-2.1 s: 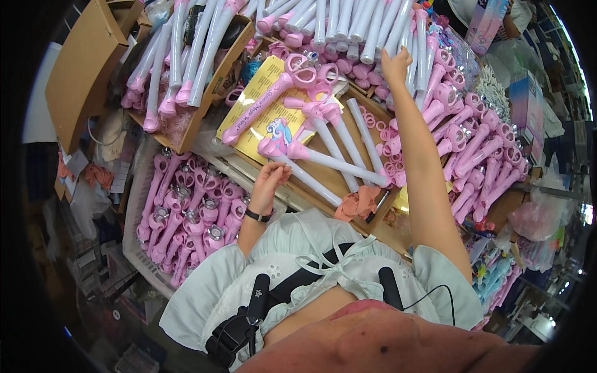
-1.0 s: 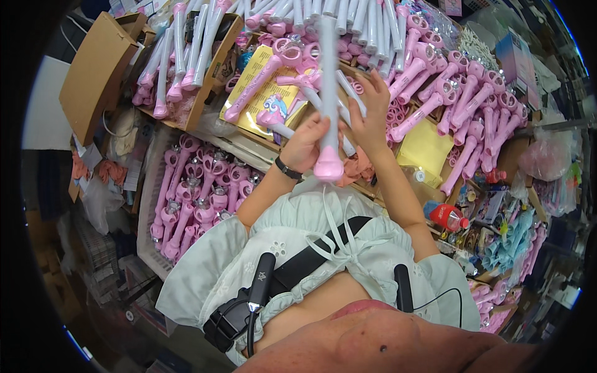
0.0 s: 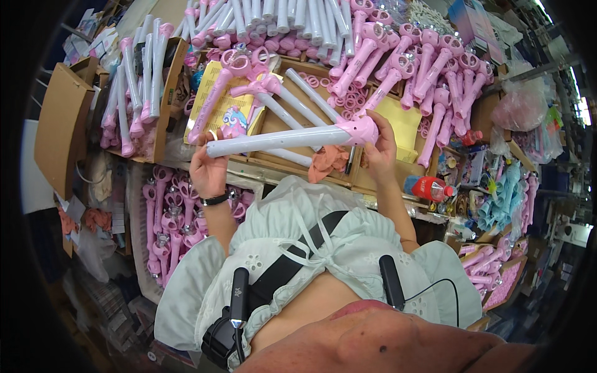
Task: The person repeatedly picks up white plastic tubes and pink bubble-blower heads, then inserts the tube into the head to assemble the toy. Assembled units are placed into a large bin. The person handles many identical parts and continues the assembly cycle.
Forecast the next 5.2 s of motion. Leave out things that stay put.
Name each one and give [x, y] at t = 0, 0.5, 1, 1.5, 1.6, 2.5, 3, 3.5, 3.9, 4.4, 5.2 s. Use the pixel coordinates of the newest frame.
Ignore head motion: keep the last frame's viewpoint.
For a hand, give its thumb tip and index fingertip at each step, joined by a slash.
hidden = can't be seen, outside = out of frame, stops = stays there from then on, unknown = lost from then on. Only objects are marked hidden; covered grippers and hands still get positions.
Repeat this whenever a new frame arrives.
white tube wand with pink head: [291, 139] [268, 141] [281, 146] [288, 152] [259, 153] outside [317, 8] stops
white tube wand with pink head: [283, 115] [283, 115] [283, 115] [283, 115] [283, 115] [283, 115] [284, 117] [241, 141] [256, 146] [225, 159] [239, 130]
left hand: [203, 152]/[200, 134] [208, 147]/[210, 128] [220, 138]/[224, 132] [233, 147]/[236, 141] [214, 143]/[215, 131] [280, 159]/[278, 149] [289, 166]/[286, 155] [238, 139]/[229, 118] [218, 145]/[216, 128] [255, 148]/[236, 132] [285, 155]/[288, 139]
right hand: [363, 146]/[369, 113] [370, 121]/[359, 112] [358, 129]/[335, 151] [339, 136]/[315, 146] [318, 156]/[308, 157] [341, 28]/[350, 24] [308, 123]/[312, 113] [304, 146]/[300, 126] [340, 147]/[341, 119] [323, 140]/[324, 124] [288, 150]/[285, 149]

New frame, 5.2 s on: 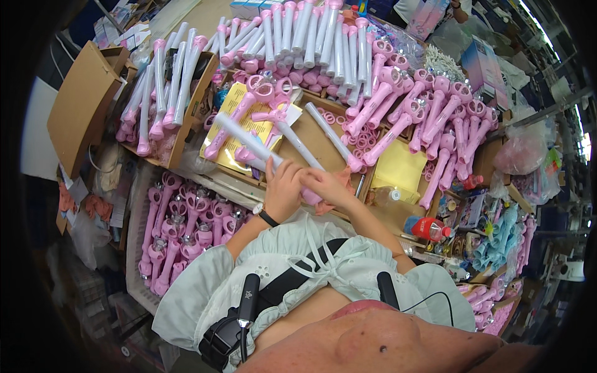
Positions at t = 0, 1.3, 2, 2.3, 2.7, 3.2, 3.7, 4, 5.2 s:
white tube wand with pink head: [332, 136] [328, 133] [285, 165] [283, 165] [284, 162] [298, 165] [305, 178] [306, 171] [351, 29]
left hand: [299, 184]/[303, 169] [304, 191]/[306, 181] [284, 164]/[284, 143] [257, 159]/[262, 142] [240, 157]/[245, 144] [241, 164]/[244, 149] [286, 158]/[302, 162] [266, 155]/[275, 148] [303, 184]/[303, 174]
right hand: [301, 180]/[298, 179] [340, 158]/[340, 142] [331, 199]/[322, 173] [343, 185]/[340, 161] [347, 188]/[357, 149] [355, 174]/[374, 147] [313, 219]/[358, 148] [324, 202]/[343, 161] [348, 46]/[360, 52]

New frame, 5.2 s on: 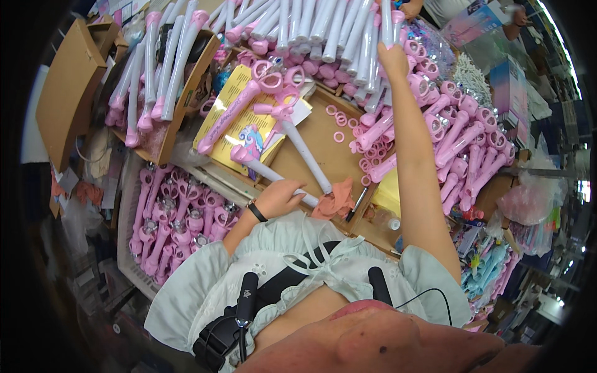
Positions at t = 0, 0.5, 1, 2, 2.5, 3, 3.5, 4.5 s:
white tube wand with pink head: [304, 151] [304, 151] [342, 127] [342, 179] [340, 192] [338, 199] [314, 212] [351, 19]
left hand: [302, 197]/[303, 185] [300, 200]/[301, 190] [297, 197]/[296, 194] [258, 176]/[282, 177] [275, 203]/[274, 174] [263, 191]/[269, 175] [254, 176]/[254, 154] [289, 184]/[293, 179]
right hand: [379, 43]/[390, 51] [313, 155]/[321, 140] [310, 169]/[319, 149] [417, 168]/[417, 153] [428, 179]/[412, 164] [413, 189]/[396, 185] [367, 211]/[348, 211] [339, 138]/[342, 130]

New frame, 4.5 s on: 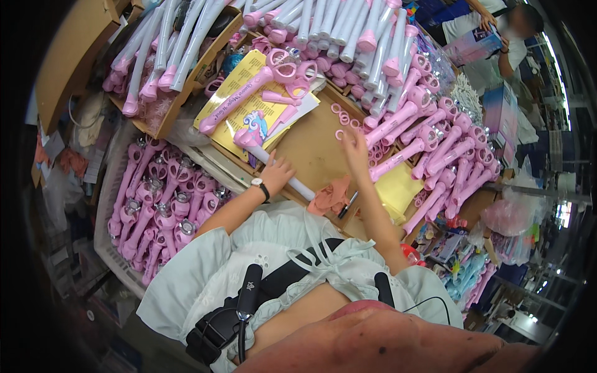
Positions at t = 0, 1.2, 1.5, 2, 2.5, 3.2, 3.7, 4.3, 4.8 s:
white tube wand with pink head: [274, 166] [279, 168] [289, 170] [315, 173] [328, 175] [337, 186] [321, 191] [274, 209] [341, 44]
left hand: [287, 175]/[291, 171] [296, 175]/[303, 162] [272, 162]/[270, 141] [278, 179]/[279, 149] [266, 177]/[270, 145] [275, 151]/[287, 148] [292, 175]/[296, 161] [278, 230]/[279, 230] [277, 211]/[279, 197]
right hand: [344, 135]/[346, 128] [354, 203]/[339, 184] [334, 213]/[359, 187] [390, 186]/[369, 177] [399, 191]/[391, 177] [360, 216]/[393, 191] [362, 219]/[378, 209] [334, 200]/[318, 208] [337, 77]/[348, 64]

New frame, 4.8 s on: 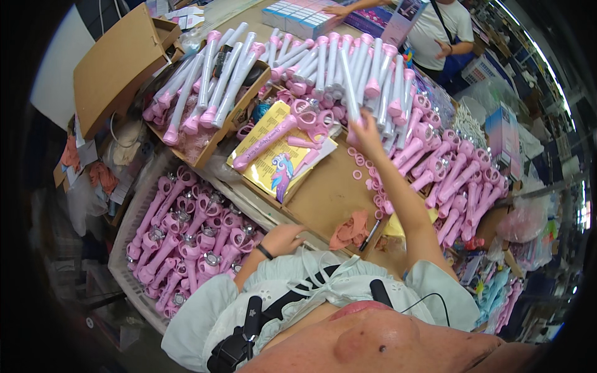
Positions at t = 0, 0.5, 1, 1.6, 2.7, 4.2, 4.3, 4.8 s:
white tube wand with pink head: [351, 91] [351, 56] hidden hidden hidden hidden hidden hidden
left hand: [302, 241]/[304, 229] [260, 244]/[256, 238] [283, 268]/[277, 262] [270, 316]/[263, 315] outside outside outside outside
right hand: [350, 120]/[358, 109] [338, 67]/[351, 64] [309, 226]/[308, 221] [258, 294]/[255, 293] [190, 326]/[189, 322] outside outside outside

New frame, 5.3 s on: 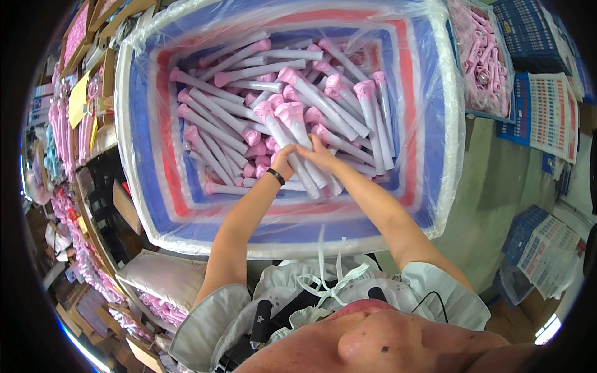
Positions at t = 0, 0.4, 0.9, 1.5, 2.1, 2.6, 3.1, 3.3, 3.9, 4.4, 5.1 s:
bunch of white and pink wands: [298, 147] [333, 124] [372, 119] [370, 113] [364, 122] [356, 119] [353, 120] [353, 119] [340, 112] [311, 126] [237, 175]
left hand: [293, 145]/[299, 143] [342, 132]/[340, 125] [379, 117]/[360, 115] [322, 147]/[323, 145] [324, 122]/[336, 116] [328, 113]/[337, 107] [324, 104]/[335, 99] [325, 105]/[336, 100] [322, 107]/[334, 105] [302, 108]/[317, 103] [207, 106]/[254, 148]
right hand: [298, 148]/[306, 135] [350, 138]/[349, 122] [385, 122]/[393, 113] [338, 137]/[342, 111] [372, 139]/[386, 122] [389, 97]/[387, 108] [378, 96]/[383, 114] [384, 97]/[375, 105] [357, 114]/[368, 96] [310, 157]/[310, 119] [268, 225]/[254, 223]

